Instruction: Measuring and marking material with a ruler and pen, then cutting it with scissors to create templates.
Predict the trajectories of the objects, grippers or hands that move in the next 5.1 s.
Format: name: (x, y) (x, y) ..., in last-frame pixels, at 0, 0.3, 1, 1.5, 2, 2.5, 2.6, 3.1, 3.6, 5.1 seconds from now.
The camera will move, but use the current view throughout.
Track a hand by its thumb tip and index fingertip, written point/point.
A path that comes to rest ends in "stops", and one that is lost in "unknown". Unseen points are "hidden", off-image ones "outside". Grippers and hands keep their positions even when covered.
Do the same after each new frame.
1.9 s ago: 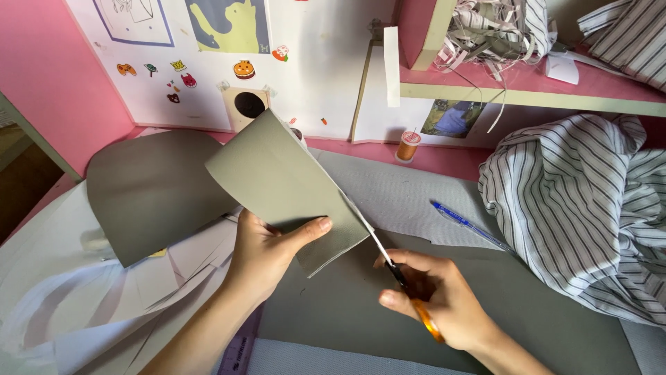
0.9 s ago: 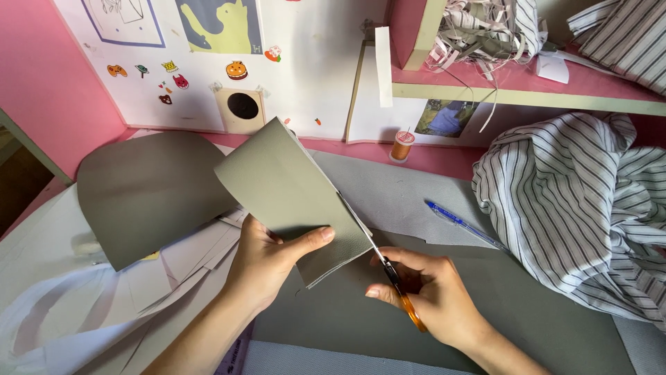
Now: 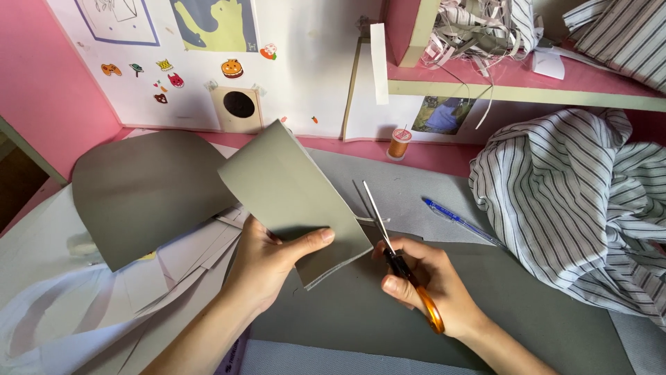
long grey strip of material: (293, 201) (301, 206) (303, 207) (303, 207) (318, 214) (320, 215) (319, 216) (321, 217) (319, 215) (336, 222)
orange-handled scissors: (392, 253) (383, 262) (383, 260) (381, 262) (386, 266) (386, 265) (385, 263) (383, 261) (386, 263) (388, 252)
left hand: (331, 236)/(317, 214) (339, 241)/(321, 214) (339, 242)/(324, 216) (338, 243)/(325, 217) (348, 253)/(339, 232) (349, 255)/(340, 232) (347, 254)/(338, 229) (348, 253)/(342, 230) (347, 252)/(335, 228) (358, 261)/(354, 240)
right hand: (382, 281)/(374, 262) (371, 292)/(367, 272) (363, 287)/(361, 265) (361, 285)/(359, 270) (364, 282)/(360, 268) (365, 280)/(359, 262) (367, 281)/(360, 265) (361, 277)/(358, 260) (365, 282)/(360, 266) (375, 278)/(366, 257)

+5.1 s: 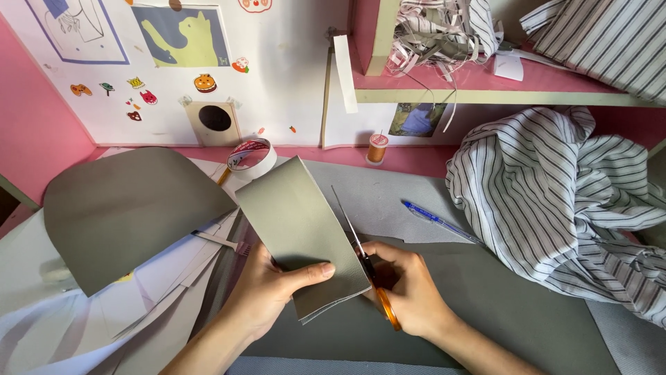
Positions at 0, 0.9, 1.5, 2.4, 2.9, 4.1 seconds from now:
long grey strip of material: (302, 234) (292, 255) (292, 255) (292, 255) (292, 255) (340, 251)
orange-handled scissors: (365, 258) (413, 208) (411, 207) (413, 210) (397, 215) (404, 202)
thin grey offcut slivers: hidden (347, 248) (344, 237) (444, 10) (464, 15) hidden
left hand: (334, 270)/(330, 249) (316, 219)/(311, 191) (348, 241)/(341, 245) (424, 13)/(408, 58) (449, 15)/(420, 37) (329, 220)/(357, 227)
right hand: (354, 285)/(344, 265) (400, 219)/(402, 213) (405, 218)/(403, 215) (397, 220)/(424, 209) (384, 229)/(411, 220) (404, 221)/(407, 211)

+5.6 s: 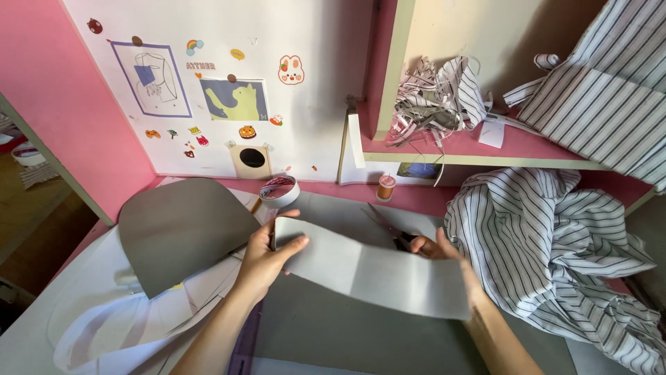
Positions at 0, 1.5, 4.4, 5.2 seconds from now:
long grey strip of material: (369, 273) (357, 360) (331, 307) (331, 307)
translucent purple ruler: (248, 328) (248, 328) (352, 294) (351, 302)
left hand: (304, 240)/(300, 215) (366, 318)/(357, 272) (355, 323)/(347, 242) (352, 328)/(345, 243)
right hand: (440, 228)/(415, 251) outside/(350, 368) (547, 304)/(552, 281) (406, 245)/(408, 234)

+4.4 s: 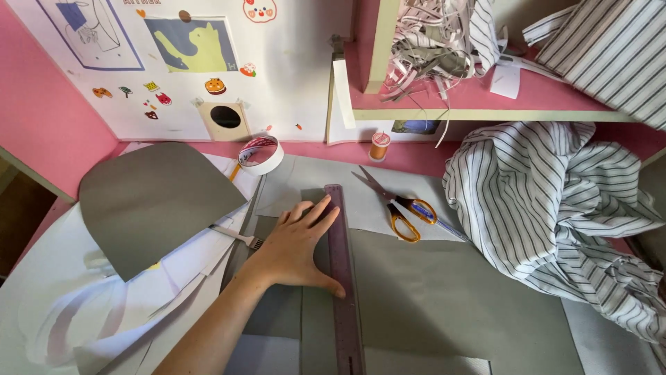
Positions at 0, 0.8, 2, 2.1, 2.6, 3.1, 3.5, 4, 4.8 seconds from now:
long grey strip of material: (317, 307) (317, 307) (317, 307) (317, 307) (317, 281) (353, 255) (353, 261) (331, 255) (325, 244)
translucent purple ruler: (342, 279) (342, 286) (294, 237) (295, 232) (294, 222) (257, 226) (256, 212) stops
left hand: (347, 299)/(337, 211) (345, 303)/(335, 212) (303, 222)/(299, 173) (299, 217)/(281, 162) (290, 214)/(265, 164) (267, 200)/(240, 147) (333, 234)/(335, 202) (314, 216)/(305, 198) (304, 201)/(293, 188)
right hand: (576, 299)/(582, 270) (401, 210)/(403, 198) (412, 208)/(406, 197) (412, 208)/(406, 197) (405, 205)/(408, 191) (380, 236)/(387, 198) (373, 251)/(380, 202) (364, 267)/(353, 226) (362, 266)/(351, 236)

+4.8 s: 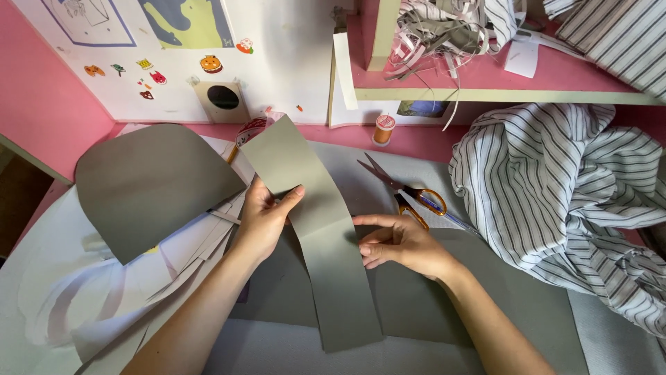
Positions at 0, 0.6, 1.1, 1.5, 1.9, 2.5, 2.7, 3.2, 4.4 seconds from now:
long grey strip of material: (325, 231) (367, 269) (300, 212) (308, 211) (279, 194) (236, 161) (243, 166) (250, 172) (248, 175)
orange-handled scissors: (401, 190) (401, 190) (400, 191) (403, 188) (408, 173) (346, 218) (334, 223) stops
left hand: (305, 186)/(293, 172) (352, 272)/(319, 166) (321, 226)/(261, 132) (301, 199)/(279, 159) (282, 178)/(292, 184) (296, 189)/(280, 174) (304, 195)/(282, 173) stops
right hand: (364, 253)/(352, 222) (374, 238)/(367, 206) (423, 212)/(418, 189) (420, 217)/(416, 183) (414, 207)/(428, 185) (370, 239)/(351, 217) (357, 253)/(343, 221) (349, 257)/(338, 220) (352, 255)/(340, 221)

